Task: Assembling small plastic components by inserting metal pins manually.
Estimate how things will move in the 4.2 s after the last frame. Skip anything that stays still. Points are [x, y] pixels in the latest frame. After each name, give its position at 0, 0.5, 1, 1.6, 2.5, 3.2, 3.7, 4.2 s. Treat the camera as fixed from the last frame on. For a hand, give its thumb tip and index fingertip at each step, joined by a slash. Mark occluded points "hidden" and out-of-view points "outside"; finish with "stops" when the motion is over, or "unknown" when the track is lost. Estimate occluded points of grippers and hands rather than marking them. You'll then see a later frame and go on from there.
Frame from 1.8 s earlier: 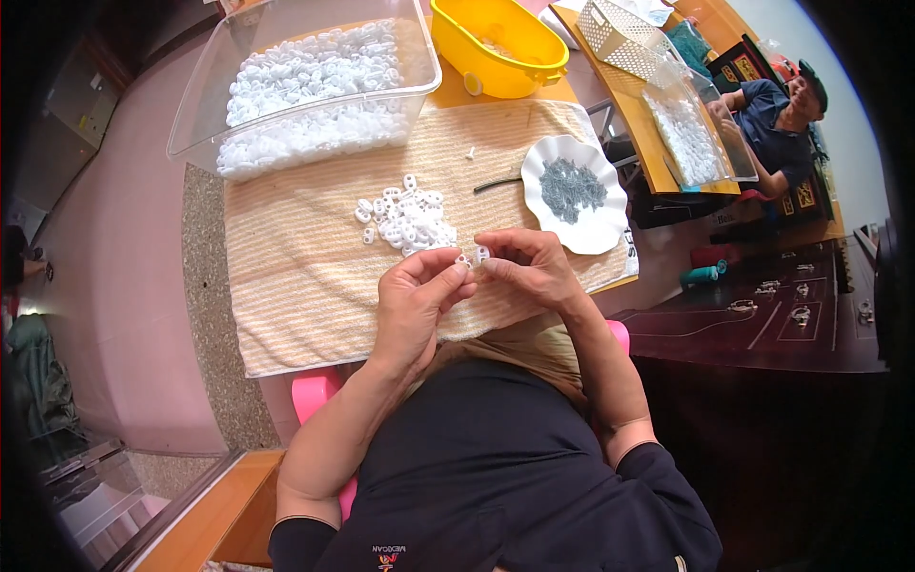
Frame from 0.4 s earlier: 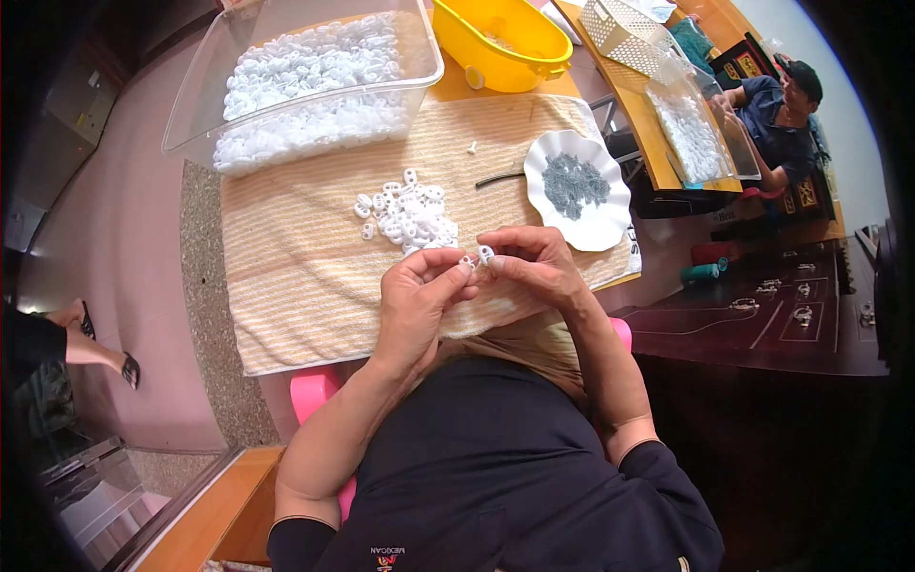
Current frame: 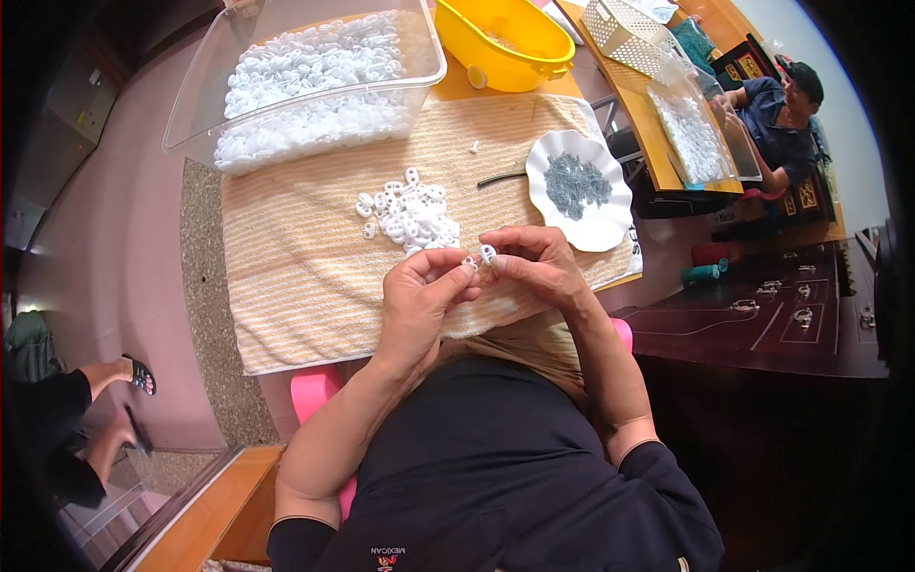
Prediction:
white two-hole plastic shell: [488, 253] [487, 254] [485, 257] [484, 261] [491, 267] [494, 270] [493, 277] hidden
left hand: [468, 266]/[467, 255] [469, 268]/[468, 256] [471, 267]/[470, 256] [474, 270]/[473, 259] [477, 273]/[482, 261] [482, 271]/[477, 274] [487, 279]/[483, 280] [482, 269]/[481, 268]
right hand: [497, 261]/[483, 242] [496, 261]/[482, 242] [496, 265]/[480, 245] [494, 272]/[479, 250] [501, 276]/[485, 254] [501, 281]/[486, 257] [500, 290]/[484, 268] [540, 158]/[538, 155]

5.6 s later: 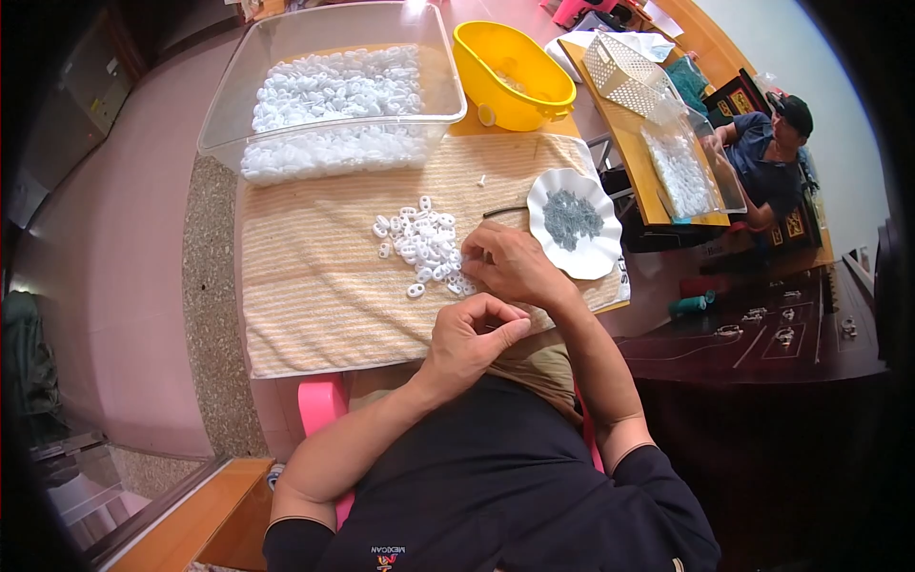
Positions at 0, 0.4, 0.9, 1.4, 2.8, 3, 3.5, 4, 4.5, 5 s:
small white plastic insert: hidden hidden [491, 285] [491, 296] [494, 299] [493, 298] [494, 298] [495, 300] [496, 302] [504, 303]
left hand: [523, 324]/[522, 321] [500, 301]/[497, 300] [481, 286]/[487, 289] [480, 286]/[488, 291] [484, 292]/[485, 290] stops
right hand: [472, 265]/[471, 251] [482, 260]/[483, 253] [497, 287]/[494, 276] [489, 310]/[496, 292] [576, 249]/[577, 244] [575, 251]/[578, 246] [575, 256]/[578, 253] [577, 259]/[581, 253] [571, 255]/[575, 253] [514, 293]/[517, 286]

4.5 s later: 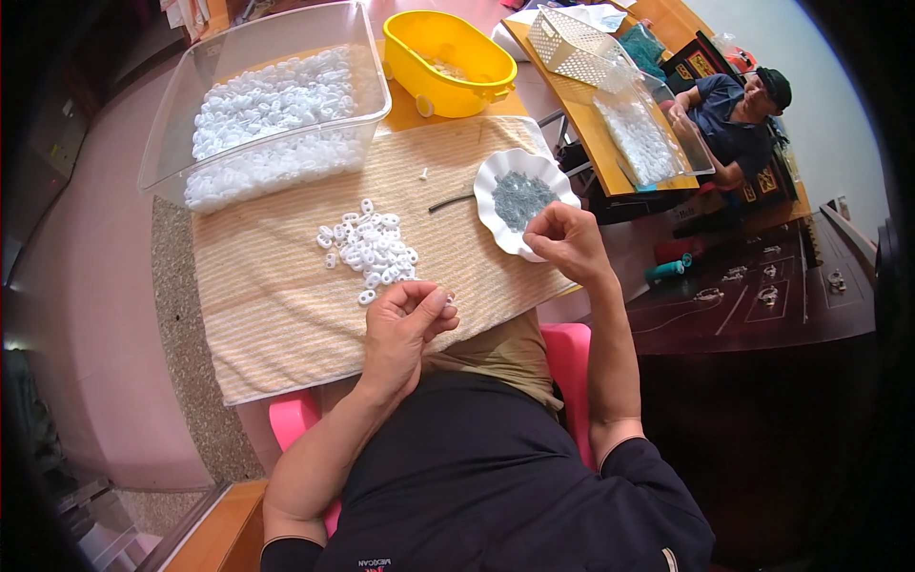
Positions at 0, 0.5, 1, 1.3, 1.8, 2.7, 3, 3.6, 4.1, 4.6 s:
right hand: [529, 238]/[533, 236] [469, 287]/[471, 279] [459, 284]/[455, 274] [455, 284]/[454, 277] [457, 290]/[453, 283] stops

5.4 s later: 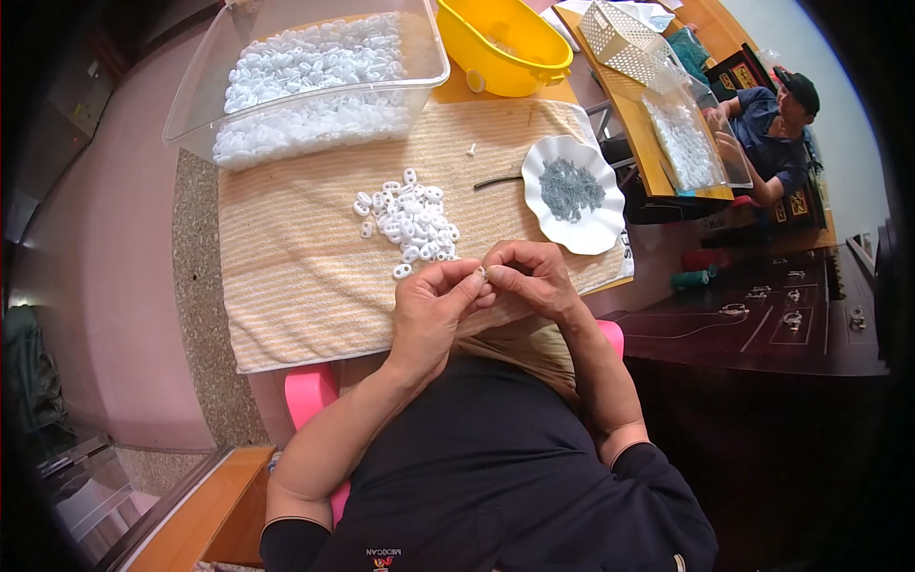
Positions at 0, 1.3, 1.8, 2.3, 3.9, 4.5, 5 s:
small white plastic insert: [482, 275] [439, 242] [434, 240] [447, 245] hidden [451, 250] [455, 252]
left hand: [477, 275]/[483, 264] [432, 247]/[436, 235] [427, 243]/[430, 233] [435, 248]/[438, 238] unknown
right hand: [494, 271]/[488, 277] [470, 243]/[462, 225] [461, 244]/[464, 231] [475, 239]/[471, 223] [491, 244]/[482, 231] [480, 239]/[475, 229] [479, 247]/[470, 229]

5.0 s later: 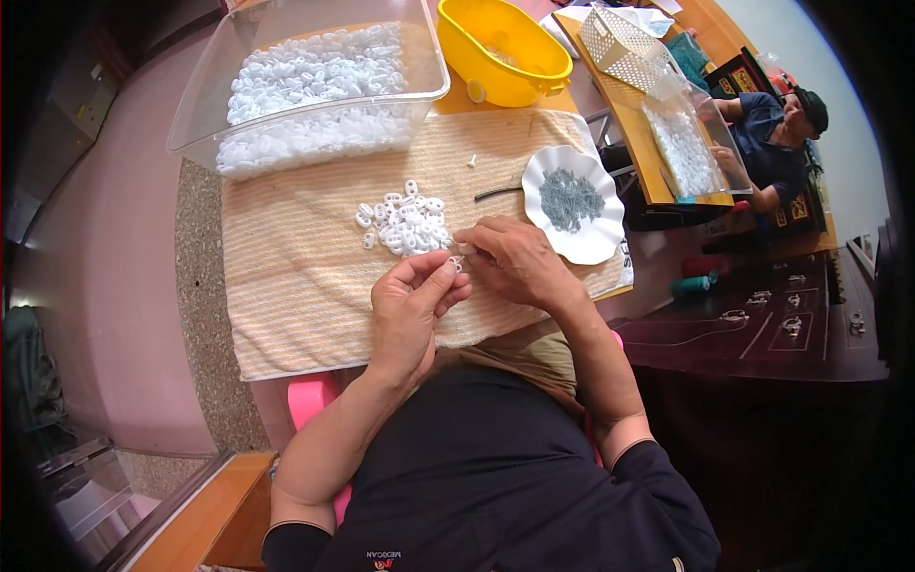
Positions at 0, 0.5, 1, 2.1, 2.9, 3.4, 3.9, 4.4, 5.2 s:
white two-hole plastic shell: [466, 249] [474, 250] [474, 257] [475, 264] [470, 269] [471, 270] [476, 269] [475, 277] [523, 179]
left hand: [448, 266]/[448, 256] [449, 267]/[449, 258] [451, 269]/[452, 259] [455, 272]/[458, 265] [458, 274]/[461, 265] [457, 274]/[459, 264] [460, 271]/[460, 268] [467, 280]/[464, 281] [467, 272]/[466, 276]
right hand: [479, 258]/[471, 240] [481, 264]/[471, 241] [481, 267]/[467, 244] [484, 274]/[467, 252] [481, 282]/[463, 257] [481, 280]/[463, 257] [487, 278]/[468, 257] [485, 291]/[468, 265] [520, 181]/[517, 175]

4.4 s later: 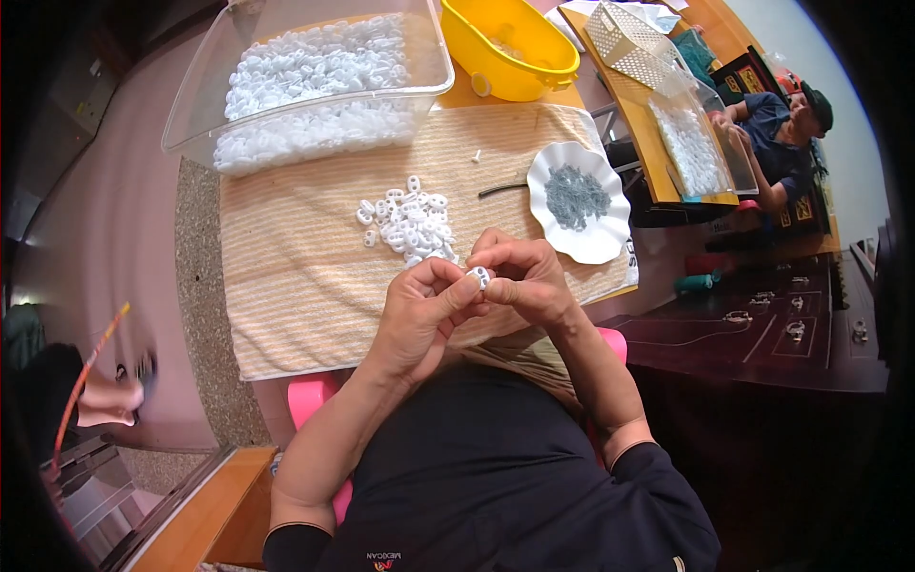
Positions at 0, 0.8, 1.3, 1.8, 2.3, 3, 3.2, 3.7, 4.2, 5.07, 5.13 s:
white two-hole plastic shell: [479, 277] [529, 177] hidden hidden hidden hidden hidden hidden hidden hidden hidden
small white plastic insert: hidden hidden hidden hidden hidden hidden hidden hidden [477, 271] [490, 285] hidden
left hand: [470, 280]/[467, 282] [470, 272]/[469, 276] [473, 276]/[471, 277] [457, 260]/[456, 263] [447, 260]/[445, 261] [442, 260]/[441, 262] [442, 259]/[439, 261] [444, 257]/[440, 258] [471, 274]/[471, 269] [482, 288]/[484, 272] unknown
right hand: [489, 291]/[472, 264] [527, 179]/[523, 172] [540, 64]/[544, 55] [475, 247]/[473, 228] [466, 266]/[466, 254] [469, 274]/[468, 263] [471, 272]/[473, 263] [484, 258]/[486, 249] [482, 279]/[479, 268] [585, 235]/[586, 216] [588, 234]/[588, 216]

